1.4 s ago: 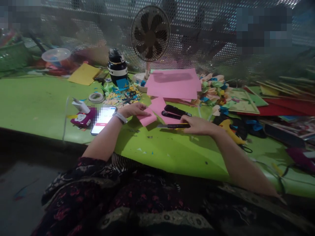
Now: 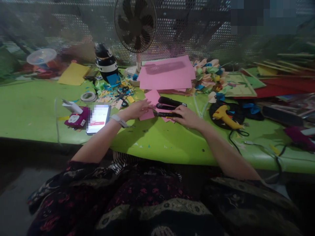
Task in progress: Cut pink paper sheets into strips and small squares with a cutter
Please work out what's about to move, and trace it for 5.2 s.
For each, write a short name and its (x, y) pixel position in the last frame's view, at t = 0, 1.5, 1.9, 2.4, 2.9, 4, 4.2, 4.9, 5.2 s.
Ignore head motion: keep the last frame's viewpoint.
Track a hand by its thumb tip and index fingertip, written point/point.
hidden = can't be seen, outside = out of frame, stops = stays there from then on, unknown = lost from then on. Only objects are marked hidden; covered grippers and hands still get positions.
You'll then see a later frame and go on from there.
black and yellow cutter: (168, 115) (165, 117) (162, 118) (159, 119) (155, 123) (156, 128) stops
short pink paper strip: (147, 114) (148, 114) (148, 115) (147, 115) (147, 115) (147, 117) (146, 112) (142, 108) (143, 116)
left hand: (149, 110)/(154, 107) (147, 128)/(149, 112) (146, 124)/(149, 111) (137, 117)/(145, 115) (138, 117)/(145, 114) (145, 122)/(145, 107) (144, 117)/(143, 102) (137, 102)/(137, 102) (143, 107)/(143, 102)
right hand: (172, 119)/(167, 114) (169, 120)/(164, 117) (167, 121)/(162, 118) (164, 121)/(160, 118) (161, 125)/(157, 122) (149, 115)/(151, 114) (147, 112)/(154, 114) (152, 106)/(151, 102) (143, 110)/(148, 112)

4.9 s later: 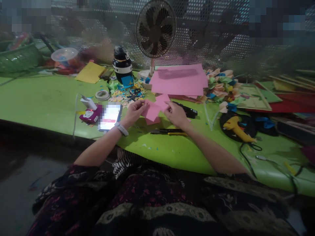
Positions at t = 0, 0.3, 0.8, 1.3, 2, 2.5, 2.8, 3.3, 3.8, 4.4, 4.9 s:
black and yellow cutter: (167, 132) (167, 132) (167, 132) (167, 132) (167, 132) (167, 132) (167, 132) (167, 132) (167, 132) (167, 131) (182, 121)
short pink paper strip: (152, 111) (152, 119) (154, 112) (155, 113) (156, 112) (154, 106) (155, 105) (157, 105) (157, 105) (154, 105) (154, 107)
left hand: (149, 104)/(148, 104) (154, 110)/(154, 105) (153, 111)/(149, 106) (154, 113)/(151, 107) (153, 113)/(150, 105) (157, 113)/(153, 106) (162, 112)/(159, 107) (159, 115)/(153, 105) (160, 107)/(155, 103) (156, 108)/(151, 108) (155, 110)/(152, 108)
right hand: (162, 110)/(161, 106) (154, 113)/(158, 115) (153, 113)/(160, 116) (155, 111)/(158, 115) (157, 110)/(164, 115) (157, 105)/(162, 114) (159, 104)/(163, 114) (160, 103)/(166, 113) (161, 103)/(166, 113) (167, 137)/(166, 130) (178, 124)/(177, 121)

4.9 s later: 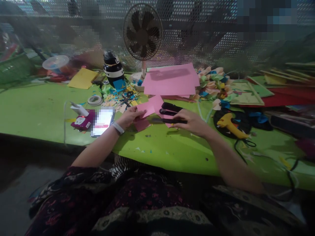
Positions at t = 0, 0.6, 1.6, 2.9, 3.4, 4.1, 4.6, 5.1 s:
black and yellow cutter: (174, 121) (176, 115) (168, 120) (164, 122) (163, 123) (162, 123) (160, 122) (158, 124)
short pink paper strip: (147, 109) (148, 111) (148, 117) stops
left hand: (148, 111)/(145, 110) (149, 113)/(146, 111) (145, 117)/(151, 112) (143, 119)/(150, 114) stops
right hand: (171, 125)/(171, 122) (177, 118)/(177, 116) (169, 123)/(169, 121) (164, 124)/(162, 122) (163, 124)/(161, 123) (162, 125)/(161, 122) (164, 124)/(160, 121) (161, 126)/(158, 123)

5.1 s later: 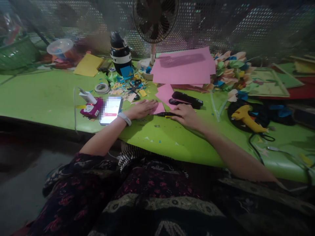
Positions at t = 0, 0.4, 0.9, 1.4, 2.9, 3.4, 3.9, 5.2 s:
black and yellow cutter: (167, 115) (163, 121) (161, 121) (160, 122) (162, 123) (166, 122) stops
short pink paper strip: (157, 108) (156, 108) (145, 107) (144, 109) (157, 104) (152, 103) hidden (150, 98)
black-handled scissors: (135, 92) (135, 92) (135, 92) (135, 92) (135, 92) (135, 92) (134, 89) (147, 91)
left hand: (152, 110)/(159, 104) (153, 108)/(160, 102) (144, 112)/(150, 98) (145, 111)/(147, 102) (155, 112)/(159, 113) (154, 111)/(157, 112) unknown
right hand: (170, 117)/(166, 114) (168, 120)/(164, 113) (163, 124)/(160, 111) (162, 123)/(160, 112) (156, 126)/(154, 111) (156, 112)/(154, 109) (138, 96)/(139, 94) (181, 105)/(176, 93)

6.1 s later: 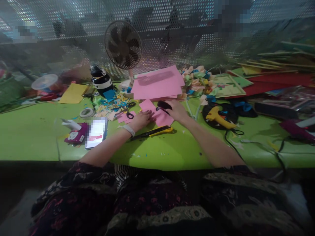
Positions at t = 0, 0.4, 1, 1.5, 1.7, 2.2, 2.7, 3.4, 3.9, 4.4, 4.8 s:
long pink paper strip: (153, 113) (152, 107) (145, 118) (143, 119) (146, 117) (149, 117) (149, 119) (151, 116) (148, 113) (146, 111) (146, 111)
left hand: (153, 119)/(154, 114) (145, 103)/(141, 110) (141, 103)/(142, 110) (138, 103)/(147, 105) (136, 104)/(147, 109) (149, 119)/(150, 108) (149, 115)/(151, 114) (151, 118)/(150, 118) (150, 119)/(150, 113) (150, 119)/(148, 112) (148, 116)/(147, 111)

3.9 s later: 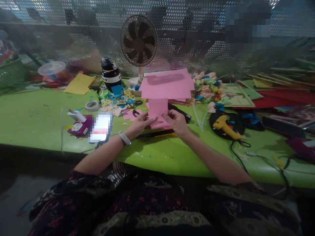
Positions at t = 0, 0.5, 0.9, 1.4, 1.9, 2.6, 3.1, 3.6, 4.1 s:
long pink paper strip: (158, 113) (156, 111) (156, 111) (156, 113) (154, 111) (153, 110) (155, 110) (153, 109) (157, 112)
left hand: (158, 120)/(158, 113) (157, 120)/(155, 112) (156, 116)/(154, 111) (157, 117)/(156, 113) (154, 113)/(152, 112) (153, 111)/(151, 109) (159, 124)/(157, 121) (159, 124)/(157, 117) (156, 123)/(155, 113)
right hand: (161, 114)/(165, 118) (159, 115)/(164, 119) (159, 116)/(164, 119) (159, 115)/(164, 119) (156, 119)/(160, 122) (155, 121)/(159, 121) (156, 119)/(161, 120) (158, 121)/(163, 118) (160, 118)/(165, 115)

